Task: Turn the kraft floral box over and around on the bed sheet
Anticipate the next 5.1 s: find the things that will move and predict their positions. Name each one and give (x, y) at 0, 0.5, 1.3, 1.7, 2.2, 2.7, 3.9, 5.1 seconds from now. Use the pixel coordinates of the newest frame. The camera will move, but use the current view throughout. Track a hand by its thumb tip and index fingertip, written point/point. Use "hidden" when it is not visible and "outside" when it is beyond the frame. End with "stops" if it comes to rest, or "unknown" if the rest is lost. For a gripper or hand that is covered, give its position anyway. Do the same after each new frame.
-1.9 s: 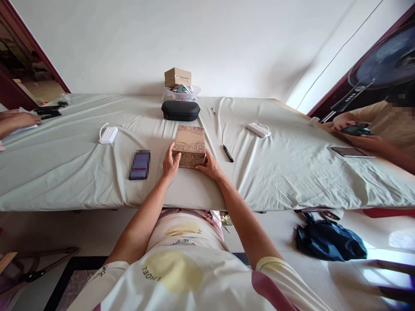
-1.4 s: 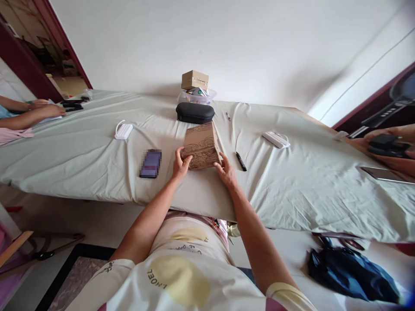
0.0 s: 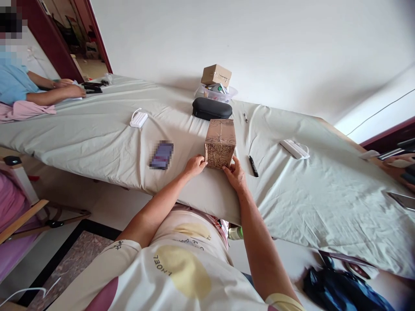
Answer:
kraft floral cardboard box: (220, 143) (221, 144) (234, 142) (220, 150) (217, 149) (215, 149) (212, 148) (220, 146)
left hand: (205, 163)/(203, 165) (208, 162)/(203, 166) (194, 149)/(196, 146) (200, 149)/(201, 149) (202, 152)/(199, 151) (199, 151)/(197, 151) (196, 148)/(195, 149) (208, 159)/(204, 153)
right hand: (222, 165)/(229, 156) (220, 167)/(236, 151) (234, 164)/(248, 152) (225, 165)/(234, 152) (218, 170)/(234, 153) (218, 171)/(230, 154) (217, 171)/(226, 153) (219, 168)/(232, 151)

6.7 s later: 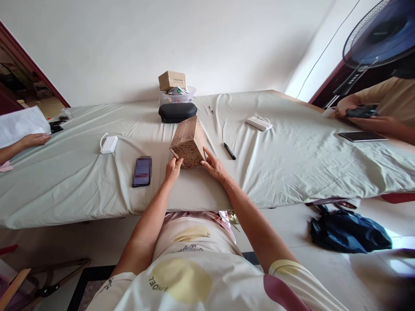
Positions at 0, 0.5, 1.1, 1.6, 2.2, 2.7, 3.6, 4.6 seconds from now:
left hand: (181, 158)/(181, 160) (187, 161)/(181, 154) (180, 160)/(174, 150) stops
right hand: (201, 161)/(203, 147) (201, 161)/(207, 145) (202, 160)/(210, 142) (197, 170)/(200, 150) (201, 165)/(202, 151) (201, 163)/(202, 151) (204, 173)/(207, 157) (207, 132)/(202, 132)

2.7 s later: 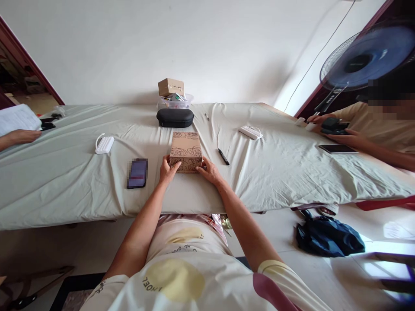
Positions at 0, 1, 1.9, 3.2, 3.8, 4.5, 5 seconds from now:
right hand: (196, 167)/(197, 156) (198, 177)/(202, 161) (203, 138)/(197, 137) unknown

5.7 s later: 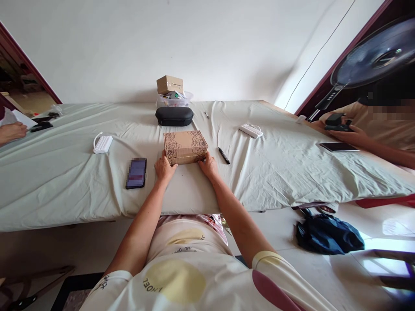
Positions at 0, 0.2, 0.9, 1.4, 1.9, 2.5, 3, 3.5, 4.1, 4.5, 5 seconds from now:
left hand: (175, 164)/(164, 152) (173, 164)/(164, 152) (168, 155)/(165, 147) (177, 157)/(174, 148) (176, 158)/(176, 148) (175, 160)/(176, 148) (174, 162)/(169, 146) (173, 163)/(169, 147) (173, 162)/(169, 146) (172, 160)/(165, 146) (171, 155)/(170, 149)
right hand: (200, 161)/(202, 152) (203, 162)/(204, 151) (211, 151)/(208, 149) (206, 152)/(206, 147) (190, 159)/(184, 151) (206, 154)/(203, 143) (202, 160)/(204, 151) (202, 160)/(204, 152) (202, 160)/(204, 152) (202, 158)/(205, 151) (208, 152)/(206, 151)

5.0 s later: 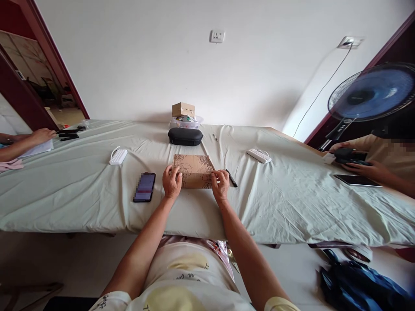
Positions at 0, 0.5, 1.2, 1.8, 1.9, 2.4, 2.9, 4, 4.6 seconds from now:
left hand: (179, 174)/(178, 168) (194, 183)/(194, 170) (181, 179)/(170, 168) (181, 181)/(173, 173) (181, 181)/(173, 173) (181, 181)/(173, 172) (182, 181)/(172, 170) (181, 183)/(174, 176) (181, 183)/(173, 176)
right hand: (214, 175)/(212, 174) (199, 179)/(197, 169) unknown

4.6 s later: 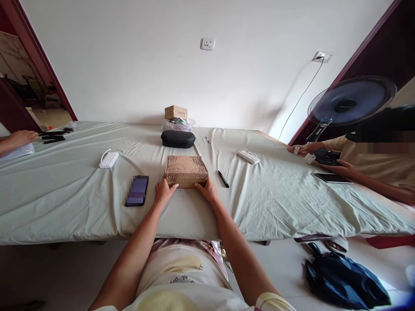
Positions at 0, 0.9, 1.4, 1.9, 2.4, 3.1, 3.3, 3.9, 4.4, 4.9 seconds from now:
left hand: (175, 184)/(167, 177) (173, 186)/(167, 176) (170, 187)/(167, 176) (168, 187)/(167, 179) (167, 187)/(167, 178) (166, 187)/(166, 178) (166, 187)/(167, 178) (167, 187)/(167, 178) (168, 177)/(167, 172) (171, 178)/(165, 170)
right hand: (196, 184)/(202, 174) (198, 187)/(202, 172) (203, 189)/(204, 173) (202, 189)/(203, 173) (201, 188)/(201, 174) (201, 188)/(201, 173) (201, 188)/(201, 173) (201, 187)/(201, 174) (209, 175)/(209, 172) (207, 176)/(209, 171)

